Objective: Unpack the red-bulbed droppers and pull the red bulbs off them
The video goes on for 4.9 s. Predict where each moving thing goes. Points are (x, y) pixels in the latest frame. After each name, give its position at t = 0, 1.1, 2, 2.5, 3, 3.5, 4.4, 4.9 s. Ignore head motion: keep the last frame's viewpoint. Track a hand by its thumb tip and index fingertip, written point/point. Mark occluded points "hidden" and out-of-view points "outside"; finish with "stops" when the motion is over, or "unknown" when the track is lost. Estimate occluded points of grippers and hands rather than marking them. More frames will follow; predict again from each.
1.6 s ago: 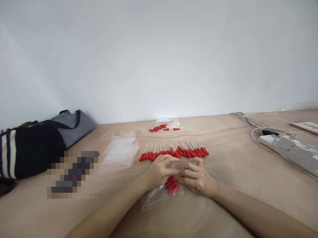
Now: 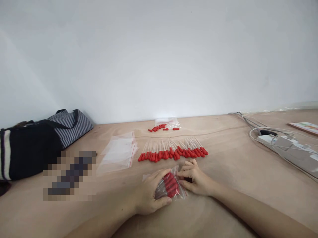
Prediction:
clear zip bag: (166, 184) (164, 184) (165, 184) (165, 184) (165, 183) (165, 184) (163, 178) (164, 180)
bunch of red-bulbed droppers: (168, 182) (172, 182) (191, 149) (191, 149) (191, 151) (191, 151) (191, 151) hidden
bunch of red-bulbed droppers: (170, 191) (169, 190) (170, 189) (169, 188) (170, 188) (180, 184) (197, 148) (198, 148)
red-bulbed dropper: hidden hidden (164, 179) (163, 178) (164, 177) (164, 179) (160, 171) (163, 174)
left hand: (169, 201)/(171, 171) (170, 200)/(172, 172) (168, 200)/(171, 175) (168, 199)/(172, 175) (169, 199)/(169, 170) (169, 200)/(170, 172) (162, 190)/(166, 170) (161, 191)/(165, 168)
right hand: (180, 183)/(176, 182) (174, 183)/(173, 183) (192, 149)/(187, 146) (183, 157)/(179, 151) (175, 190)/(172, 184) (179, 194)/(181, 186) (194, 147)/(193, 147) (187, 167)/(184, 167)

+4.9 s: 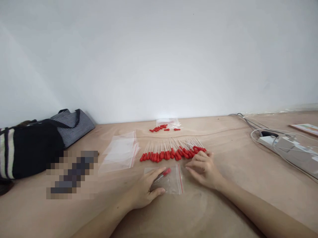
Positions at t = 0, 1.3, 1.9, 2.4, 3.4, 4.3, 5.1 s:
clear zip bag: (165, 180) (164, 179) (163, 181) (146, 168) (119, 153) stops
red-bulbed dropper: (164, 174) (210, 145) (207, 150) (207, 150) (207, 150) (207, 150) hidden
clear dropper tube: hidden hidden hidden hidden hidden (171, 157) (175, 170)
left hand: (162, 191)/(167, 169) (165, 192)/(170, 184) (154, 188)/(151, 174) (136, 163)/(133, 158) (166, 198)/(170, 177) (175, 163)/(177, 166) (170, 171)/(170, 174)
right hand: (188, 167)/(186, 168) (212, 147)/(212, 148) (181, 188)/(171, 185) (182, 189)/(172, 189) (183, 164)/(182, 163) (172, 178)/(174, 171) (176, 168)/(176, 171)

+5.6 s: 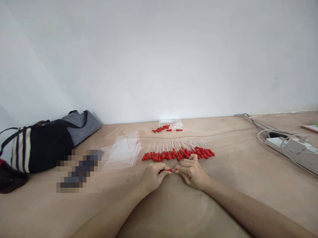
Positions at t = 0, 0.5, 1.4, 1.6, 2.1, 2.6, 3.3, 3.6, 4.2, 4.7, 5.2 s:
red dropper bulb: (169, 171) (159, 166) (146, 163) (142, 161) (138, 163) stops
clear dropper tube: (175, 171) (176, 167) (170, 163) (172, 166) stops
red dropper bulb: hidden hidden hidden hidden hidden hidden (169, 174) (170, 177) (169, 178) (152, 169) (144, 164)
clear dropper tube: hidden hidden hidden hidden hidden hidden (178, 172) (177, 177) (176, 178) (175, 168) (172, 162)
left hand: (170, 171)/(169, 175) (160, 167)/(162, 170) (145, 163)/(149, 163) (140, 161)/(143, 161) (141, 161)/(142, 158) (164, 157)/(162, 156) (164, 175)/(166, 176) (170, 179)/(172, 179) (170, 179)/(172, 184) (153, 169)/(156, 168) (144, 165)/(147, 163)
right hand: (177, 169)/(177, 172) (180, 166)/(179, 170) (176, 166)/(172, 162) (180, 167)/(179, 162) (182, 167)/(181, 163) (181, 169)/(182, 164) (180, 179)/(176, 168) (178, 177)/(175, 175) (177, 178)/(179, 182) (181, 170)/(177, 169) (174, 167)/(169, 166)

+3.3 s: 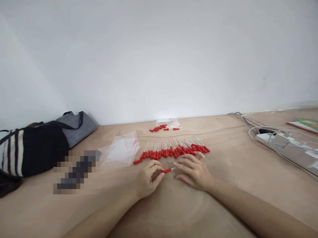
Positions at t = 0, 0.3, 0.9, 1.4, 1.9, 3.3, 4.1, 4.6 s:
red dropper bulb: (167, 171) (168, 173) (167, 175) (150, 167) (143, 163) hidden (142, 163) (142, 163)
clear dropper tube: (175, 169) (175, 173) (173, 175) (173, 165) (170, 159) stops
red dropper bulb: hidden hidden hidden hidden hidden (162, 146) (166, 174) (165, 173)
clear dropper tube: hidden hidden hidden hidden hidden (166, 138) (174, 174) (173, 174)
left hand: (162, 173)/(164, 173) (168, 176)/(170, 176) (168, 176)/(170, 181) (151, 167)/(154, 167) (143, 164)/(145, 162) (163, 147)/(162, 150) (165, 174)/(166, 179) (161, 172)/(161, 178)
right hand: (178, 175)/(174, 165) (176, 174)/(173, 172) (175, 175)/(176, 178) (178, 167)/(174, 166) (172, 165)/(167, 164) (182, 162)/(181, 162) (176, 174)/(177, 178) (179, 172)/(181, 179)

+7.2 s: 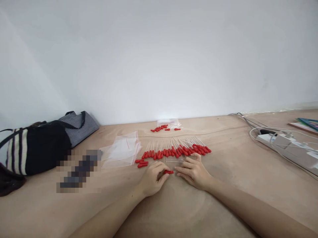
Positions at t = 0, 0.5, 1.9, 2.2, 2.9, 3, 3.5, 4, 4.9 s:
clear dropper tube: (172, 159) (172, 159) (172, 159) (172, 159) (172, 159) (172, 159) (175, 162) (176, 167) (175, 167)
clear dropper tube: (173, 157) (173, 157) (173, 157) (173, 157) (172, 158) (173, 157) (176, 161) (177, 166) hidden
red dropper bulb: (168, 172) (169, 173) (149, 163) hidden hidden hidden hidden hidden (148, 162)
clear dropper tube: (176, 172) (176, 172) (172, 164) (173, 164) (171, 164) (171, 163) (172, 163) (173, 167) (172, 167)
red dropper bulb: hidden hidden hidden hidden (150, 162) (150, 161) (150, 161) (151, 161) (171, 172)
clear dropper tube: hidden hidden hidden hidden (161, 148) (161, 148) (161, 148) (167, 150) (177, 172)
left hand: (169, 174)/(171, 174) (169, 173)/(168, 176) (154, 163)/(154, 160) (160, 158)/(160, 155) (153, 159)/(155, 157) (153, 159)/(155, 157) (154, 159)/(155, 157) (156, 161)/(158, 158) (169, 171)/(169, 176)
right hand: (177, 172)/(175, 170) (178, 172)/(177, 174) (177, 165)/(178, 165) (182, 168)/(183, 169) (176, 165)/(176, 159) (175, 164)/(177, 160) (176, 166)/(178, 166) (178, 160)/(180, 160) (178, 170)/(179, 173)

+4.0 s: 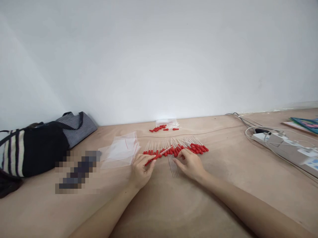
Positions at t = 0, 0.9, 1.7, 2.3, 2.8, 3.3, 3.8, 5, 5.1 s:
red dropper bulb: (150, 161) (169, 171) (158, 166) (134, 156) (137, 159) stops
clear dropper tube: (165, 150) (176, 171) (180, 161) (175, 165) stops
red dropper bulb: hidden hidden hidden hidden hidden hidden (151, 153) (170, 170) (170, 170)
clear dropper tube: hidden hidden hidden hidden hidden hidden (151, 145) (177, 169) (177, 170)
left hand: (154, 161)/(157, 158) (168, 170)/(168, 175) (158, 166)/(162, 165) (136, 158)/(134, 157) (135, 154)/(135, 154) (157, 158)/(153, 157) (153, 155)/(149, 159) (171, 169)/(170, 174) (170, 170)/(169, 176)
right hand: (176, 159)/(179, 159) (177, 169)/(177, 172) (186, 163)/(180, 161) (179, 165)/(174, 166) (178, 169)/(172, 164) (182, 166)/(175, 161) (181, 166)/(178, 167) (177, 168)/(174, 169) (177, 168)/(175, 170)

